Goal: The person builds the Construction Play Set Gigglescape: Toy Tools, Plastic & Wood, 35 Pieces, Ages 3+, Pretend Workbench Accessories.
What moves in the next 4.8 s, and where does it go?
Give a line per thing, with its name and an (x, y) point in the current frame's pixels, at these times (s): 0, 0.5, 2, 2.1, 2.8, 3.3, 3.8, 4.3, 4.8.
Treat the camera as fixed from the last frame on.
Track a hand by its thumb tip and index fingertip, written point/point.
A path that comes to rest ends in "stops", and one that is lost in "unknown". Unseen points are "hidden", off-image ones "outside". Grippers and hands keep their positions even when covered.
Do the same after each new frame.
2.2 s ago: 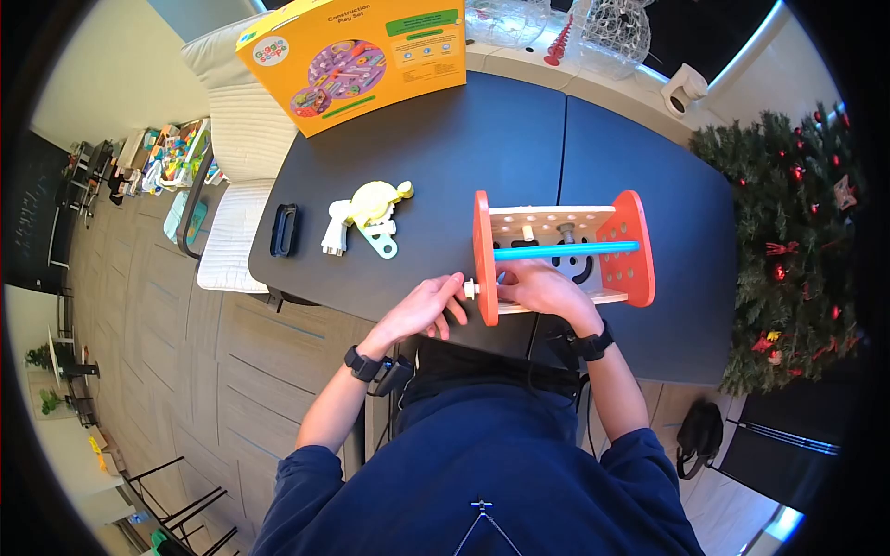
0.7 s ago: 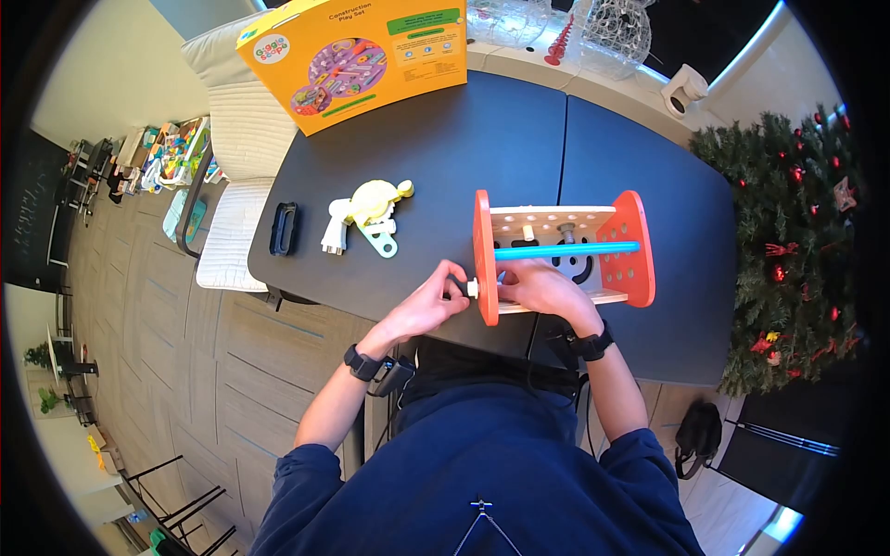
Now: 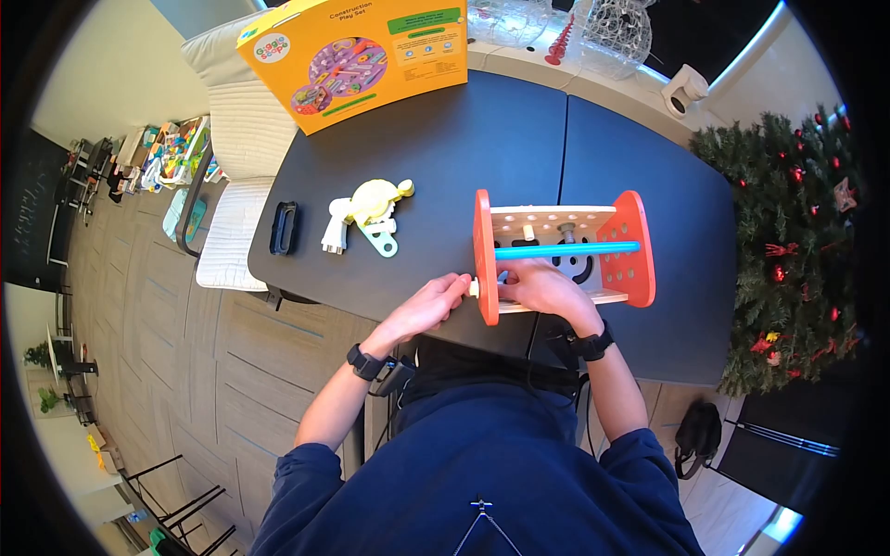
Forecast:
wooden toy workbench with red ends: (562, 256) (562, 255) (564, 256) (565, 257) (567, 251) (601, 231) (576, 241) (565, 241) (562, 241)
white toy bolt: (474, 288) (474, 287) (475, 288) (478, 288) (494, 273) (516, 216) hidden hidden hidden
left hand: (470, 282)/(467, 292) (475, 285)/(468, 288) (473, 286)/(469, 284) (472, 282)/(471, 272) (465, 222)/(470, 214) (470, 178)/(497, 167) (467, 219)/(472, 194) (469, 200)/(477, 192) (467, 186)/(492, 197)
right hand: (496, 290)/(490, 271) (495, 290)/(492, 274) (509, 280)/(505, 273) (538, 289)/(533, 285) (652, 236)/(620, 246) (691, 241)/(652, 216) (664, 259)/(638, 229) (647, 253)/(618, 235) (645, 234)/(612, 226)

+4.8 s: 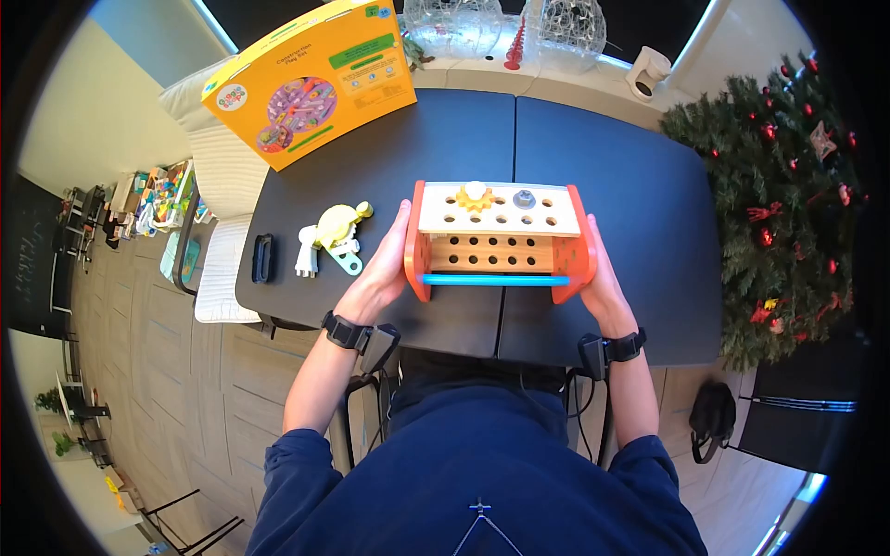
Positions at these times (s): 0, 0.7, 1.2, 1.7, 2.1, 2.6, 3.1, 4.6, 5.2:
wooden toy workbench with red ends: (499, 236) (498, 223) (487, 234) (486, 238) (498, 256) (498, 256) (498, 256) (489, 269) (484, 273)
white toy bolt: (348, 247) (348, 247) (348, 247) (399, 226) (471, 197) (567, 226) (564, 235) (564, 259) (563, 258)
left hand: (405, 199)/(437, 206) (422, 224)/(413, 201) (350, 256)/(348, 236) (357, 248)/(353, 238) (478, 210)/(475, 189) (573, 236)/(565, 214) (564, 251)/(567, 210) (553, 262)/(565, 198) (556, 268)/(564, 196)
right hand: (593, 217)/(563, 216) (585, 216)/(580, 196) (581, 217)/(576, 195) (585, 220)/(576, 202) (600, 226)/(588, 212) (584, 235)/(570, 217) (584, 238)/(568, 225) (561, 270)/(563, 252) (559, 262)/(564, 250)

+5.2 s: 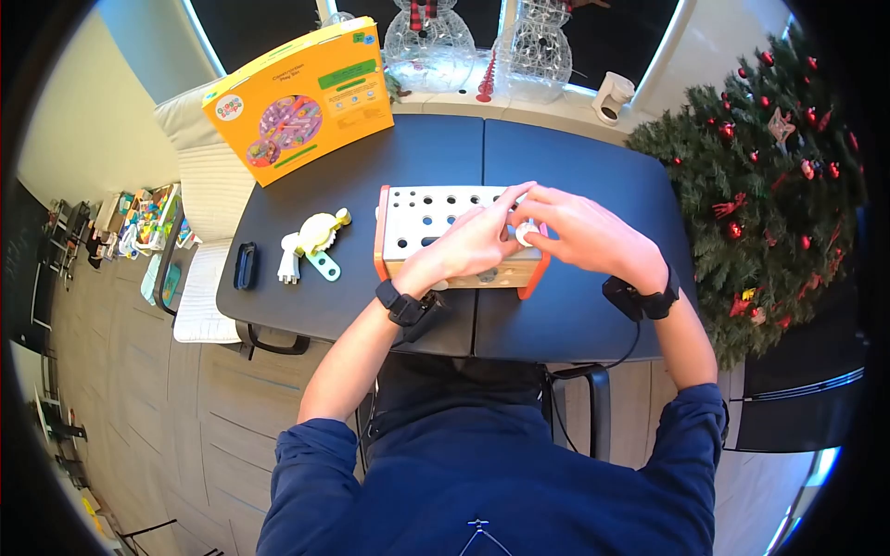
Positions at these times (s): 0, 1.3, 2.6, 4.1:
white toy bolt: (527, 232) (528, 245) stops

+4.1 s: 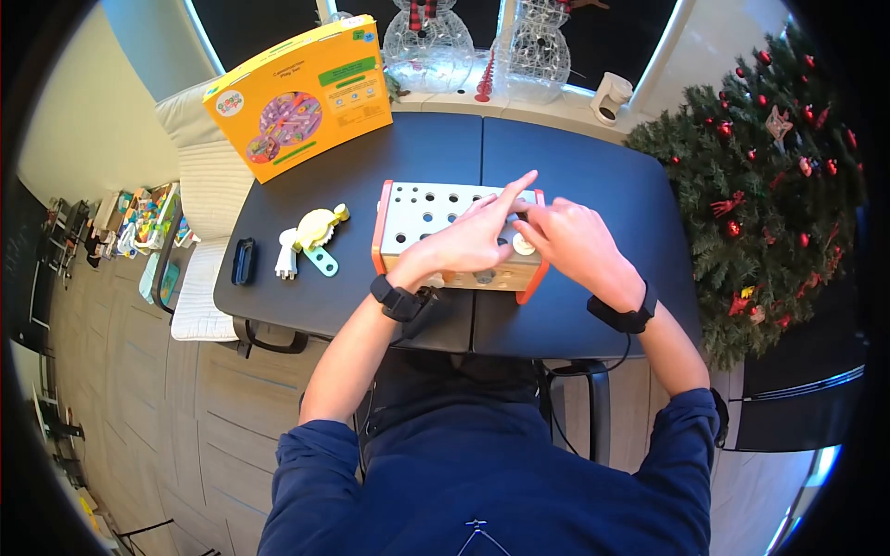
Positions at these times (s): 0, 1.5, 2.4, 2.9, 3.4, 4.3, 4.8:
yellow and white toy saw: (311, 231) (311, 231) (311, 231) (315, 227) (324, 137) (396, 197) (397, 195)
left hand: (509, 252)/(532, 173) (527, 264)/(537, 202) (529, 263)/(530, 204) (295, 254)/(286, 230) (343, 167)/(346, 158) (413, 201)/(404, 160) (412, 206)/(399, 156)

